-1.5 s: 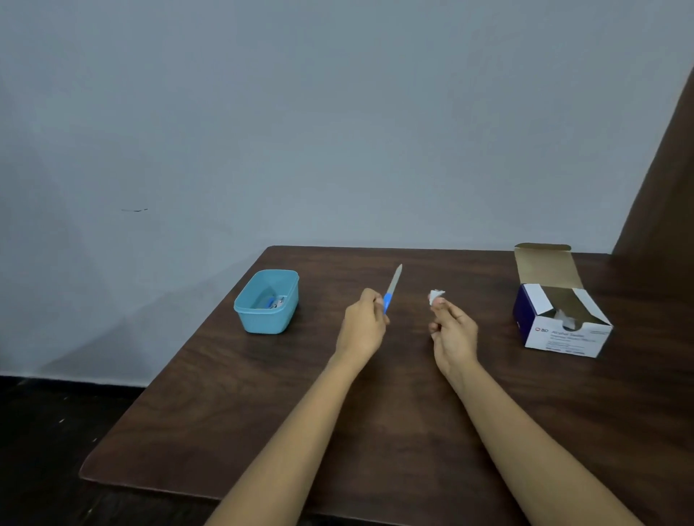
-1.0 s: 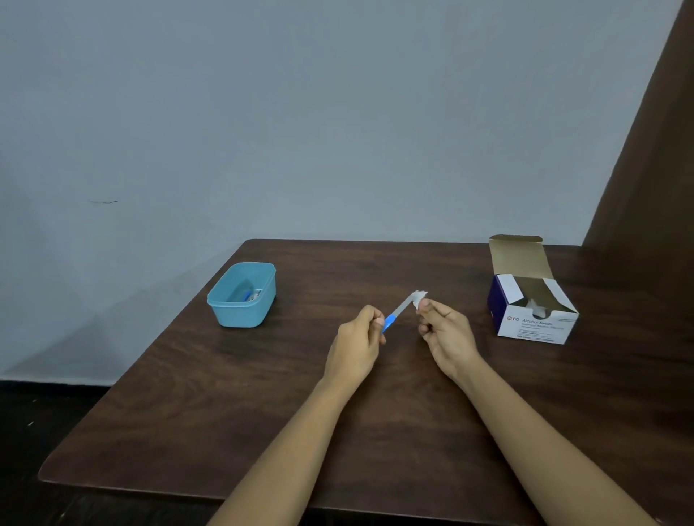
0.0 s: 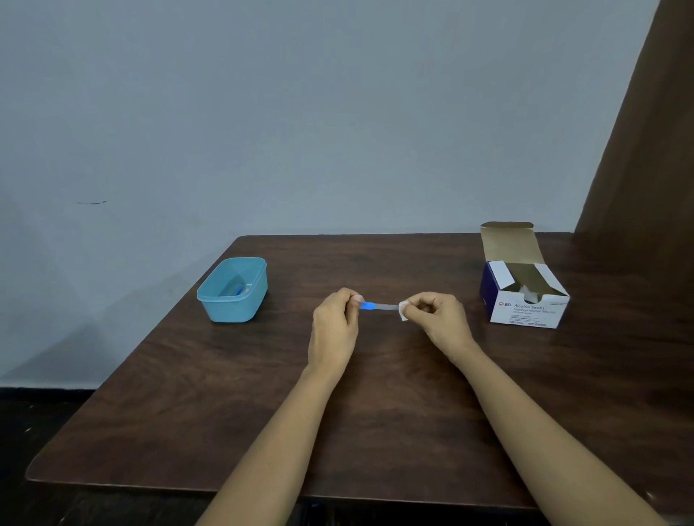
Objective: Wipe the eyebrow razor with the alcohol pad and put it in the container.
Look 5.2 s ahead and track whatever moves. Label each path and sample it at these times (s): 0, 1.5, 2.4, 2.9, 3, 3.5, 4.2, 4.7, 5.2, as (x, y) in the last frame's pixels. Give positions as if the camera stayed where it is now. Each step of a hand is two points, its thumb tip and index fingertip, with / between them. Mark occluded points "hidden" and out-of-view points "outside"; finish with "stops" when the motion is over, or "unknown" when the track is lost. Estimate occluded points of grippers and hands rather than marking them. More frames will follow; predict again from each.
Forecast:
eyebrow razor with blue handle: (375, 307) (401, 311) (398, 310) (395, 304) stops
white alcohol pad: (403, 310) (440, 276) (400, 304) (419, 283) (403, 295) (405, 296) (409, 289) (394, 298) (407, 289)
left hand: (355, 295)/(360, 301) (395, 321)/(398, 332) (390, 317)/(394, 331) (385, 313)/(396, 326) (383, 312)/(394, 324) (386, 309)/(390, 325) (381, 303)/(380, 323) (385, 304)/(394, 326) (391, 310)/(408, 325)
right hand: (400, 304)/(399, 311) (438, 273)/(436, 274) (404, 301)/(397, 297) (424, 281)/(421, 276) (410, 292)/(405, 287) (411, 292)/(405, 292) (413, 286)/(408, 285) (403, 297)/(395, 291) (414, 289)/(408, 285)

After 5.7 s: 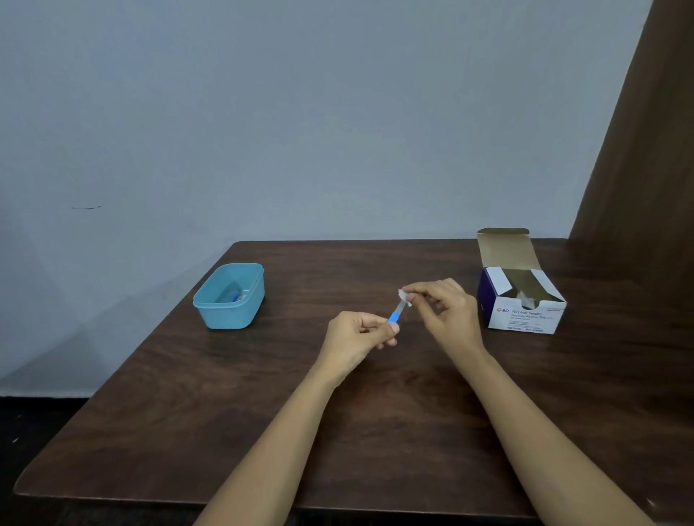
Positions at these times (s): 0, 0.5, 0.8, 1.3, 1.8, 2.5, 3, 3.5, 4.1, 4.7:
eyebrow razor with blue handle: (396, 313) (397, 312) (393, 310) (391, 308) (397, 311) (389, 304) (385, 295) (389, 298) stops
white alcohol pad: (404, 296) (411, 295) (395, 309) (404, 294) (417, 287) (424, 284) (401, 298) (392, 308) stops
left hand: (397, 323)/(399, 324) (391, 321)/(399, 325) (387, 317)/(396, 323) (384, 314)/(398, 326) (387, 317)/(394, 332) (382, 311)/(395, 326) (382, 307)/(392, 311) (385, 306)/(390, 314) stops
right hand: (410, 296)/(405, 290) (417, 293)/(410, 289) (402, 304)/(394, 302) (411, 292)/(404, 288) (423, 283)/(417, 283) (429, 280)/(426, 276) (405, 296)/(400, 297) (396, 303)/(386, 304) (394, 306)/(384, 308) (394, 311)/(384, 307)

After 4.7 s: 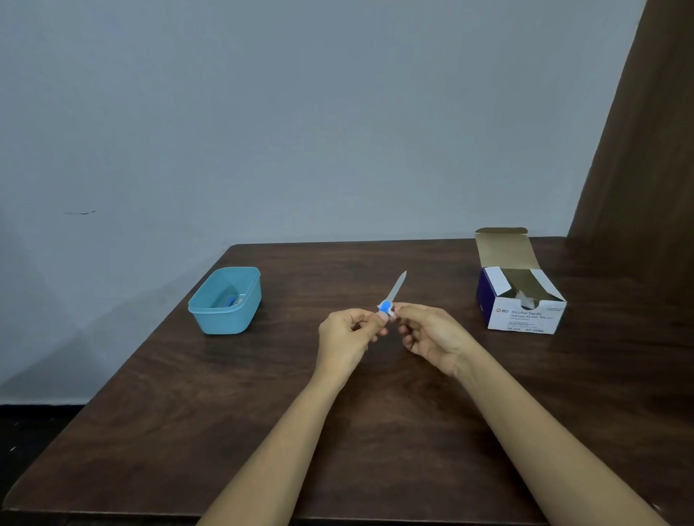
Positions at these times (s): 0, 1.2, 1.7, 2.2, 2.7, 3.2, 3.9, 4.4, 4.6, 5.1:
eyebrow razor with blue handle: (388, 302) (392, 302) (394, 304) (393, 300) (388, 302) (391, 301) (376, 316) (373, 312) stops
white alcohol pad: (390, 313) (387, 312) (394, 304) (387, 307) (384, 309) (387, 310) (375, 327) stops
left hand: (384, 311)/(387, 319) (388, 321)/(395, 330) (390, 320)/(397, 328) (389, 316)/(395, 323) (385, 320)/(387, 336) (363, 291)/(376, 298) (374, 298)/(383, 303) (373, 297)/(378, 298) (364, 292)/(370, 292) (367, 292)/(372, 292)
right hand: (392, 314)/(382, 309) (384, 315)/(380, 310) (392, 302)/(388, 301) (387, 305)/(383, 305) (382, 304)/(378, 308) (384, 308)/(378, 309) (371, 324)/(366, 330) stops

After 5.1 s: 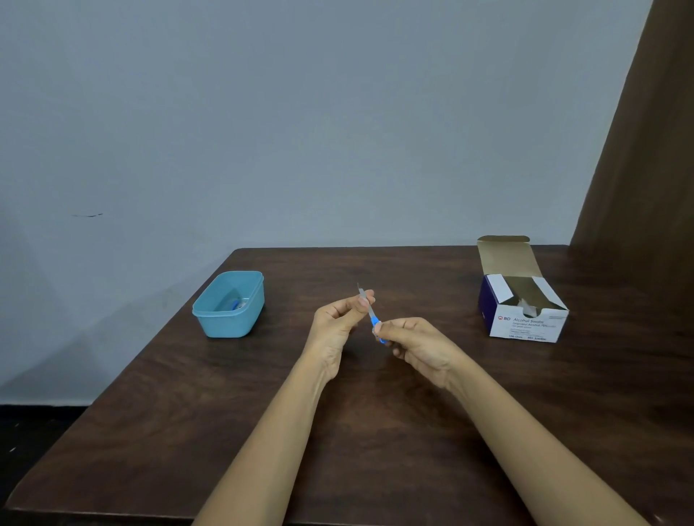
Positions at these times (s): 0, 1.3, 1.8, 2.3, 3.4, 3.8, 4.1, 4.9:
left hand: (369, 298)/(374, 297) (359, 293)/(363, 292) (364, 292)/(366, 291) (370, 295)/(373, 294) (375, 299)/(379, 299) (380, 302)/(384, 305) (376, 301)/(380, 302) (382, 305)/(386, 306)

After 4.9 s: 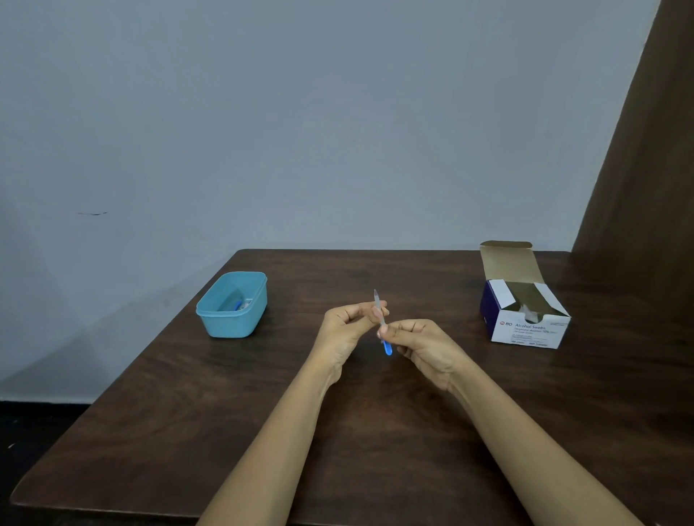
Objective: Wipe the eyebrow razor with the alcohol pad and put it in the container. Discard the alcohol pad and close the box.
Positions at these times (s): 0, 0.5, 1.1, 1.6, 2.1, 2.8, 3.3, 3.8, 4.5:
eyebrow razor with blue handle: (383, 323) (384, 325) (372, 316) (334, 295) (231, 265) hidden hidden hidden hidden
white alcohol pad: (381, 332) (382, 328) (380, 337) (377, 335) (355, 323) (345, 330) (345, 331) (348, 328) (425, 342)
left hand: (385, 308)/(390, 310) (386, 308)/(390, 310) (370, 298)/(374, 299) (332, 279)/(334, 278) (235, 242)/(219, 250) (227, 292)/(222, 284) (225, 288)/(223, 282) (221, 274)/(220, 269) (373, 301)/(364, 306)
right hand: (375, 328)/(373, 334) (378, 324)/(374, 330) (376, 334)/(374, 339) (376, 333)/(373, 337) (351, 319)/(353, 328) (344, 327)/(348, 335) (344, 328)/(348, 335) (345, 324)/(348, 332) (424, 337)/(419, 347)

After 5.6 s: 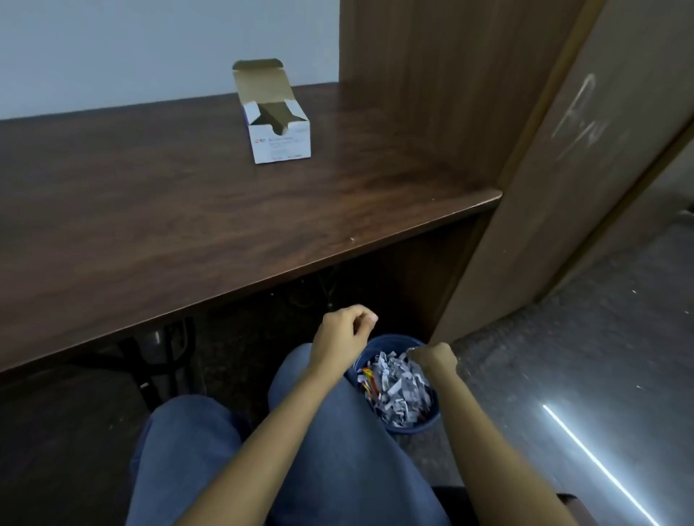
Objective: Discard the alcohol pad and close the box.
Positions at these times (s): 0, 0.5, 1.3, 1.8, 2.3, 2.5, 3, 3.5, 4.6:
purple and white alcohol swab box: (278, 130) (278, 130) (278, 130) (278, 130) (232, 134) (207, 141) (197, 142) (205, 147) (199, 143)
left hand: (372, 315)/(376, 318) (373, 314)/(376, 316) (329, 173)/(341, 178) (243, 128)/(214, 104) (215, 144)/(195, 118) (188, 149)/(169, 126) (187, 160)/(159, 122) (184, 157)/(167, 130) (157, 129)/(166, 130)
right hand: (408, 352)/(421, 358) (432, 342)/(434, 353) (418, 116)/(411, 111) (305, 104)/(317, 110) (258, 118)/(254, 115) (236, 127)/(229, 124) (224, 114)/(237, 99) (227, 125)/(195, 98) (213, 135)/(204, 130)

